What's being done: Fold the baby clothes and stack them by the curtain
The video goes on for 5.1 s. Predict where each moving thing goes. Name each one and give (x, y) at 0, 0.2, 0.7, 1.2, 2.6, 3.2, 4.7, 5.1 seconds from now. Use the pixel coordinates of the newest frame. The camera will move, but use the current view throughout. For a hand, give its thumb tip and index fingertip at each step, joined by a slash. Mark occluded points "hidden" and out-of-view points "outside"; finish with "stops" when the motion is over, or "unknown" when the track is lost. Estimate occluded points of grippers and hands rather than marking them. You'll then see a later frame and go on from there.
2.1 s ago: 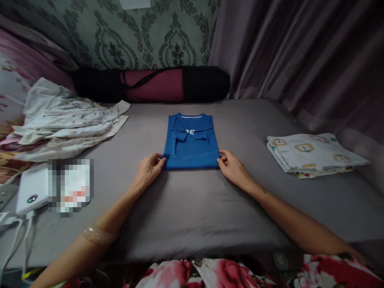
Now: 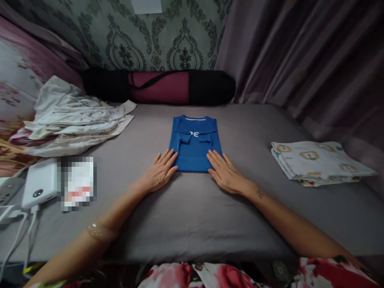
blue long-sleeved baby shirt: (195, 144) (195, 144) (195, 144) (195, 144) (195, 144) (196, 142) (199, 165) (197, 158)
left hand: (178, 168)/(179, 155) (176, 167)/(177, 154) (166, 160)/(164, 149) (159, 159)/(161, 149) (176, 169)/(179, 160) (177, 165)/(177, 157) (172, 166)/(169, 170) (174, 144)/(174, 149)
right hand: (208, 172)/(204, 156) (210, 171)/(208, 156) (202, 174)/(192, 162) (180, 174)/(170, 163) (205, 174)/(201, 155) (224, 167)/(210, 154) (225, 168)/(224, 173) (221, 146)/(220, 150)

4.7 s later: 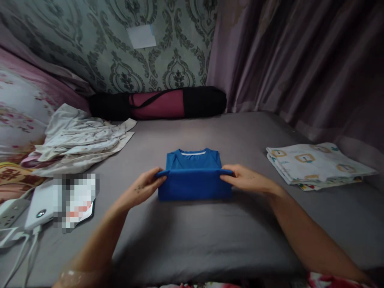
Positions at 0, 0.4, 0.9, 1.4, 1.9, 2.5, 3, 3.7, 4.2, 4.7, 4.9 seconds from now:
blue long-sleeved baby shirt: (194, 175) (193, 168) (194, 165) stops
left hand: (167, 178)/(165, 182) (171, 157)/(171, 162) (173, 152)/(171, 153) (170, 150)/(165, 151) (192, 165)/(188, 154) (188, 161)/(188, 155) (187, 161)/(184, 153) (185, 162)/(176, 152) (182, 159)/(177, 150) (192, 164)/(185, 154) (190, 163)/(185, 154)
right hand: (219, 177)/(219, 182) (216, 155)/(216, 159) (215, 151)/(218, 153) (217, 151)/(218, 153) (194, 164)/(192, 153) (194, 162)/(192, 153) (189, 162)/(188, 154) (201, 159)/(205, 149) (203, 158)/(207, 148) (197, 160)/(201, 151) (197, 160)/(201, 151)

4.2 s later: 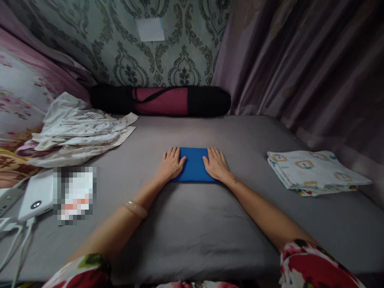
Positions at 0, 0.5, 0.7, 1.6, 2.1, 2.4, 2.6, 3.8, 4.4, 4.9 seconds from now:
left hand: (184, 157)/(179, 148) (193, 163)/(187, 153) (192, 162)/(187, 153) (161, 154)/(165, 149) (160, 152)/(164, 148) (158, 151)/(164, 147) (163, 151)/(167, 147) (180, 151)/(178, 152) (182, 155)/(181, 152) (188, 158)/(190, 155)
right hand: (205, 157)/(209, 149) (199, 160)/(203, 151) (199, 160)/(203, 151) (176, 161)/(180, 150) (166, 158)/(169, 149) (164, 163)/(165, 151) (171, 156)/(174, 147) (208, 152)/(209, 149) (211, 153)/(208, 147) (216, 155)/(208, 141)

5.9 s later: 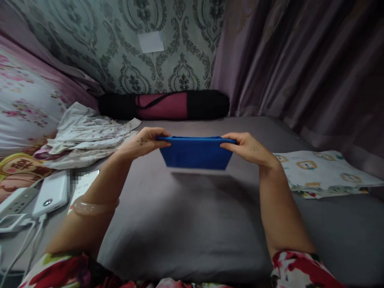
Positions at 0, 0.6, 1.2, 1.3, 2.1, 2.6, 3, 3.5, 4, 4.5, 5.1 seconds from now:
left hand: (170, 144)/(172, 141) (163, 169)/(174, 166) (183, 151)/(183, 144) (190, 153)/(186, 144) (183, 161)/(177, 151) (163, 158)/(166, 149) (160, 157)/(163, 150) (157, 150)/(162, 149) (172, 151)/(171, 146) (189, 155)/(188, 148) (192, 151)/(192, 145)
right hand: (220, 143)/(215, 141) (217, 163)/(205, 165) (199, 149)/(199, 142) (196, 151)/(199, 143) (187, 150)/(190, 142) (183, 152)/(187, 144) (170, 151)/(176, 143) (164, 159)/(167, 147) (188, 150)/(189, 141) (192, 156)/(189, 148) (196, 150)/(197, 143)

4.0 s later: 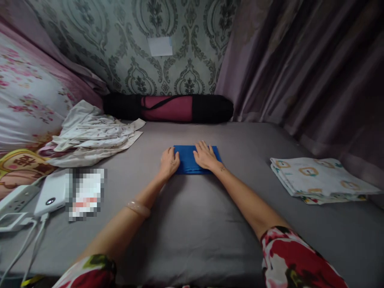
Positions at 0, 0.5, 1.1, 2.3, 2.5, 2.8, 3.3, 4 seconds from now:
left hand: (178, 153)/(177, 148) (194, 158)/(193, 150) (197, 154)/(196, 148) (187, 155)/(181, 148) (189, 162)/(182, 152) (188, 163)/(182, 154) (175, 155)/(171, 158) (179, 153)/(177, 155)
right hand: (193, 153)/(194, 144) (197, 159)/(194, 151) (201, 153)/(202, 146) (206, 154)/(209, 147) (203, 161)/(205, 151) (202, 164)/(203, 154) (220, 156)/(219, 160) (215, 162)/(214, 160)

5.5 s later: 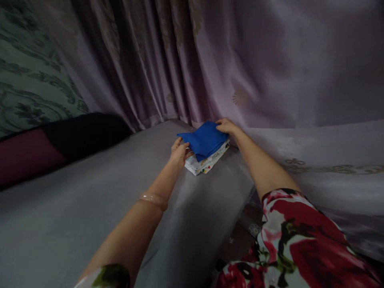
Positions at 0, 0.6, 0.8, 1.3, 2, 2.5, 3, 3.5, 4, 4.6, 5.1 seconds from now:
left hand: (191, 143)/(184, 136) (193, 151)/(180, 146) (197, 151)/(191, 146) (190, 165)/(188, 159) (88, 202)/(88, 197) (75, 207)/(77, 202) (76, 207)/(79, 202) (78, 207)/(78, 201) (63, 213)/(72, 204) outside unknown
right hand: (218, 130)/(213, 127) (220, 135)/(216, 130) (214, 133)/(212, 130) (207, 135)/(208, 133) (192, 145)/(194, 139) (180, 152)/(180, 149) (206, 137)/(211, 136) (166, 144)/(171, 139) (86, 211)/(91, 199) (75, 219)/(82, 203) (75, 218)/(81, 204)

